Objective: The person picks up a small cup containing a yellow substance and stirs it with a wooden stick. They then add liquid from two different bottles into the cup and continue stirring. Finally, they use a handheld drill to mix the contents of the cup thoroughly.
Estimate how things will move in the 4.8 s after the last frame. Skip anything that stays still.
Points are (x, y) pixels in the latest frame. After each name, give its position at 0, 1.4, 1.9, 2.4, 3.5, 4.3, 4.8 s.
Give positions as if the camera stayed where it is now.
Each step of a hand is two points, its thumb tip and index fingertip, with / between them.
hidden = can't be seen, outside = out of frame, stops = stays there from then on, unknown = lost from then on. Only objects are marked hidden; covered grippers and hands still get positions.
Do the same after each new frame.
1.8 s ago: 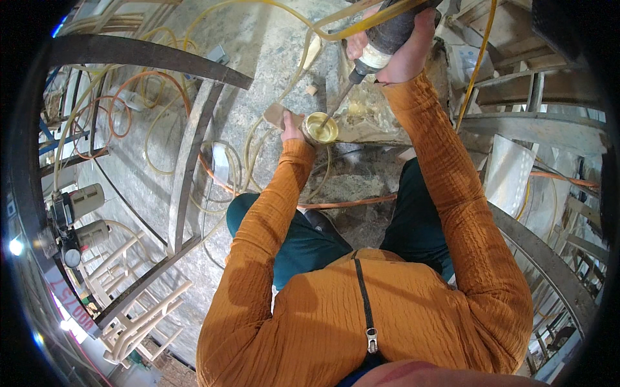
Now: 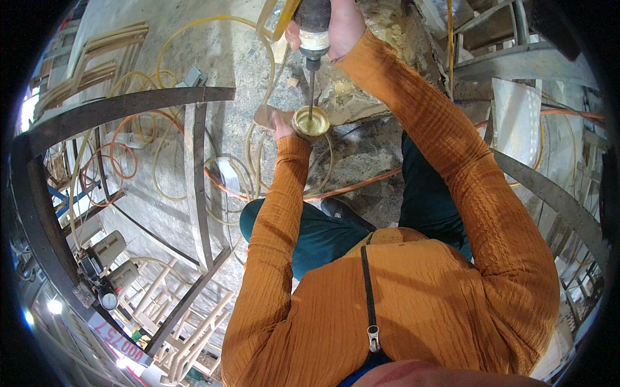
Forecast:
left hand: (275, 113)/(294, 110) (274, 109)/(296, 106) (268, 111)/(289, 106) (266, 110)/(289, 105) (263, 108)/(283, 105) (275, 106)/(293, 104) (279, 106)/(299, 102)

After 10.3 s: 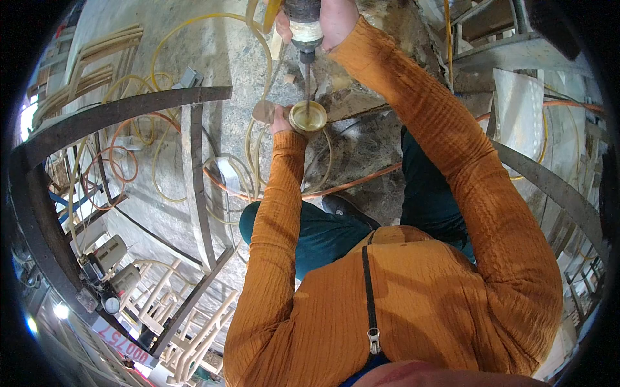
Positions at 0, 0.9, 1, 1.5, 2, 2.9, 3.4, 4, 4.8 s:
small cup of yellow paste: (308, 117) (306, 119) (307, 119) (306, 120) (304, 121) (294, 121) (289, 121) (276, 122) (287, 119)
handheld drill with mixing bit: (305, 21) (301, 24) (301, 24) (298, 25) (304, 22) (272, 22) (267, 21) outside (302, 6)
brown sandpaper piece: (263, 111) (261, 113) (262, 113) (261, 114) (263, 115) (254, 128) (250, 133) (234, 129) (240, 120)
left hand: (276, 105)/(291, 105) (274, 107)/(291, 106) (275, 106)/(290, 107) (274, 108)/(289, 107) (271, 109)/(287, 107) (261, 121)/(281, 110) (256, 123)/(276, 109) (239, 121)/(266, 107) (244, 114)/(262, 103)
right hand: outside outside outside outside outside outside outside outside (326, 18)/(342, 1)

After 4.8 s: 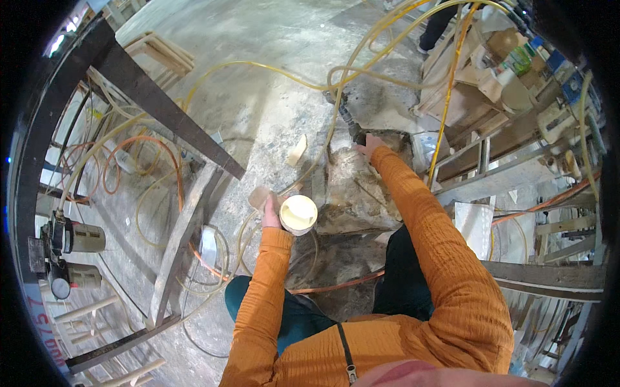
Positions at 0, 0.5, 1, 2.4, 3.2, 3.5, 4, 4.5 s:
small cup of yellow paste: (297, 215) (294, 205) (316, 246) hidden hidden hidden hidden hidden
brown sandpaper piece: (260, 198) (258, 197) (274, 236) hidden hidden hidden hidden hidden
thin stirring stick: (356, 148) (330, 196) (347, 231) outside hidden hidden hidden hidden
left hand: (266, 195)/(281, 194) (264, 191)/(287, 188) (286, 231)/(301, 227) unknown
right hand: (352, 147)/(366, 137) (337, 203)/(338, 192) (361, 235)/(362, 226) outside unknown

